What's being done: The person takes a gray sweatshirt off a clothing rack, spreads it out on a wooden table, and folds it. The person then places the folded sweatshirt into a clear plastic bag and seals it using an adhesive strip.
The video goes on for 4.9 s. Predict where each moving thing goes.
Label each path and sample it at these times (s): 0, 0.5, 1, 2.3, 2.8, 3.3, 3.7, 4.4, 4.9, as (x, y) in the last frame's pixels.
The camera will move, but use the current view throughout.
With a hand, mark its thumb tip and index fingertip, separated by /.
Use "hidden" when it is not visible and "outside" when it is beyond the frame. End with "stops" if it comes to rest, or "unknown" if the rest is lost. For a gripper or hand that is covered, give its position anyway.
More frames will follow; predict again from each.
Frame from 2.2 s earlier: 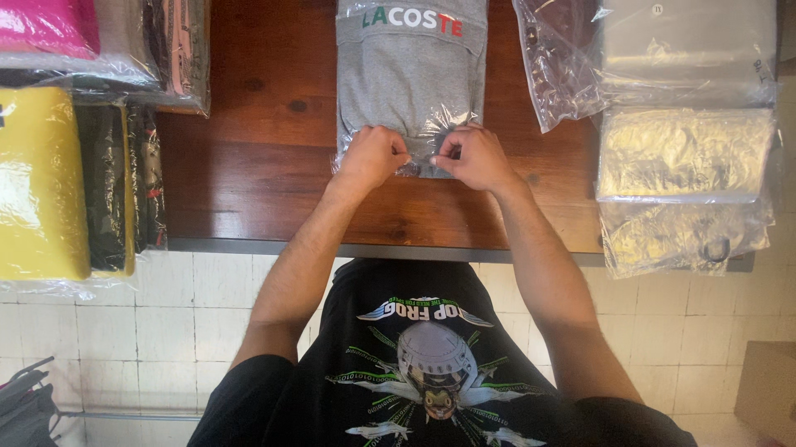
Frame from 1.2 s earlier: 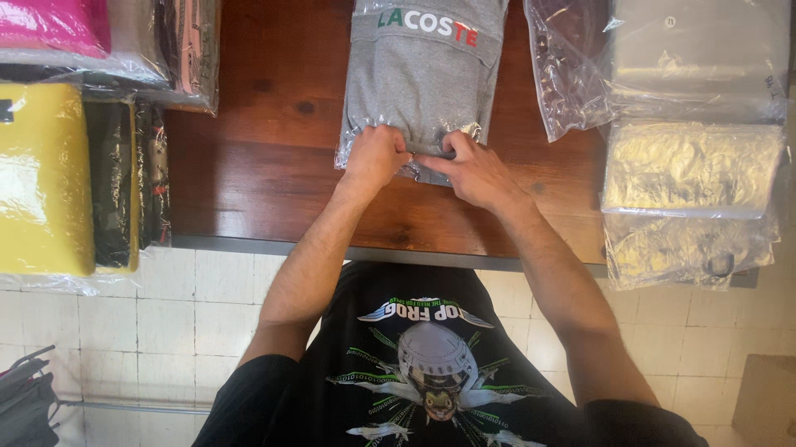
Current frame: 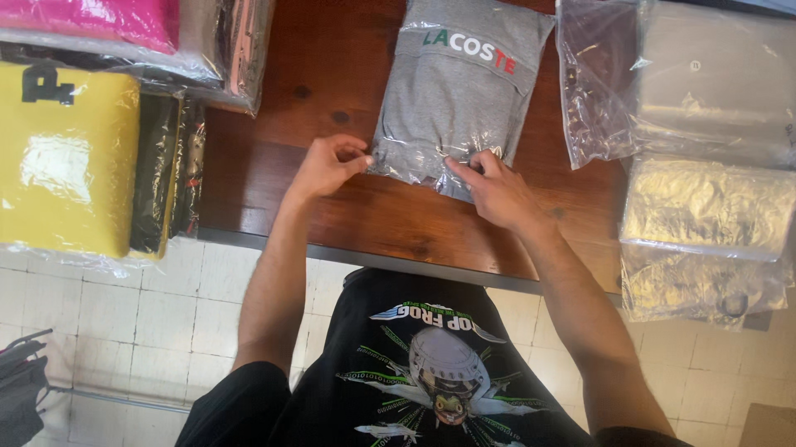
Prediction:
gray Lacoste sweatshirt in clear plastic bag: (459, 97) (460, 96) (461, 95) (463, 111) (462, 113) (461, 117) (461, 132) (480, 130) (475, 132)
left hand: (366, 162)/(364, 146) (379, 156)/(377, 152) (383, 153)/(371, 149) (378, 155)/(366, 158) (384, 159)/(366, 158) (372, 136)/(364, 147) (422, 160)/(424, 156) (491, 213)/(496, 217) (485, 223)/(496, 225)
right hand: (474, 188)/(448, 166) (473, 187)/(449, 167) (472, 186)/(448, 165) (461, 207)/(443, 182) (460, 206)/(441, 183) (519, 210)/(516, 198) (493, 231)/(503, 215) (484, 231)/(489, 226) (488, 225)/(496, 224)

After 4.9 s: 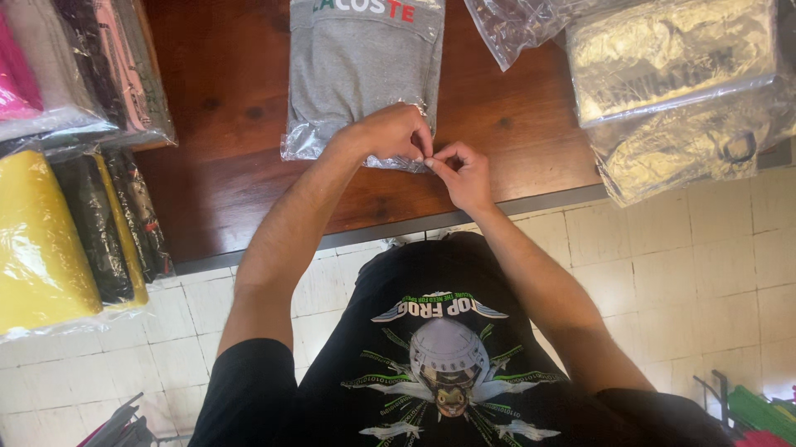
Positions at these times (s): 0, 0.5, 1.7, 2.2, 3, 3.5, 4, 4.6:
gray Lacoste sweatshirt in clear plastic bag: (363, 70) (361, 62) (362, 54) (362, 57) (361, 60) (366, 60) (388, 101) (386, 99)
left hand: (421, 158)/(432, 157) (420, 154)/(421, 156) (423, 164)/(421, 158) (423, 162)/(427, 160) (428, 159)/(431, 158) (433, 157)/(433, 151) (326, 142)/(321, 130) (324, 111)/(307, 74)
right hand: (428, 159)/(435, 156) (429, 156)/(435, 153) (429, 157)/(437, 153) (432, 158)/(440, 153) (436, 158)/(443, 152) (444, 169)/(443, 161) (465, 179)/(470, 160) (457, 113)/(442, 78)

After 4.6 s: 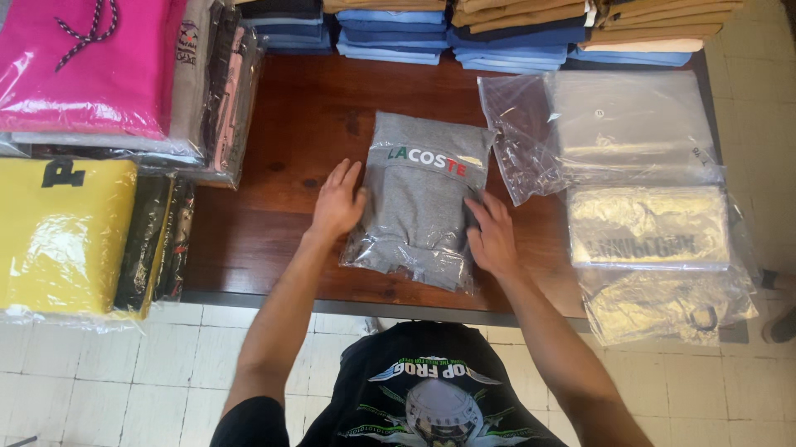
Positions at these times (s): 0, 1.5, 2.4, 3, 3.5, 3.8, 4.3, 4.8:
gray Lacoste sweatshirt in clear plastic bag: (419, 200) (420, 199) (426, 208) (435, 198) (459, 223) (441, 243) (399, 280) (262, 345)
left hand: (366, 195)/(362, 166) (376, 177)/(377, 151) (386, 264)/(373, 254) (416, 253)/(409, 239) (377, 233)/(369, 200) (379, 254)/(379, 245) (338, 316)/(337, 299) (195, 436)/(184, 393)
right hand: (471, 226)/(466, 197) (484, 198)/(494, 170) (475, 258)/(494, 229) (497, 249)/(500, 226) (525, 260)/(523, 240) (509, 247)/(503, 247) (479, 267)/(496, 252) (366, 319)/(368, 293)

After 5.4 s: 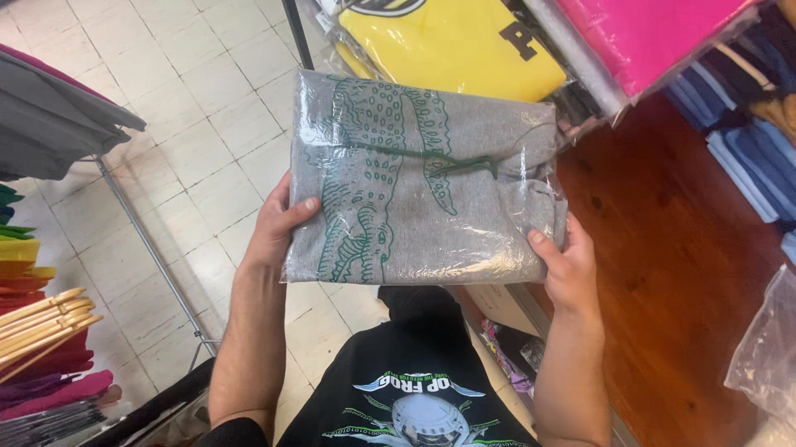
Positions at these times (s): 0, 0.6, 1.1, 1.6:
gray Lacoste sweatshirt in clear plastic bag: (423, 181) (428, 44) (443, 2) (447, 4)
left hand: (331, 204)/(324, 158) (334, 24)/outside outside outside
right hand: (532, 231)/(541, 216) (518, 120)/(526, 117) (467, 95)/(489, 100) (496, 95)/(506, 93)

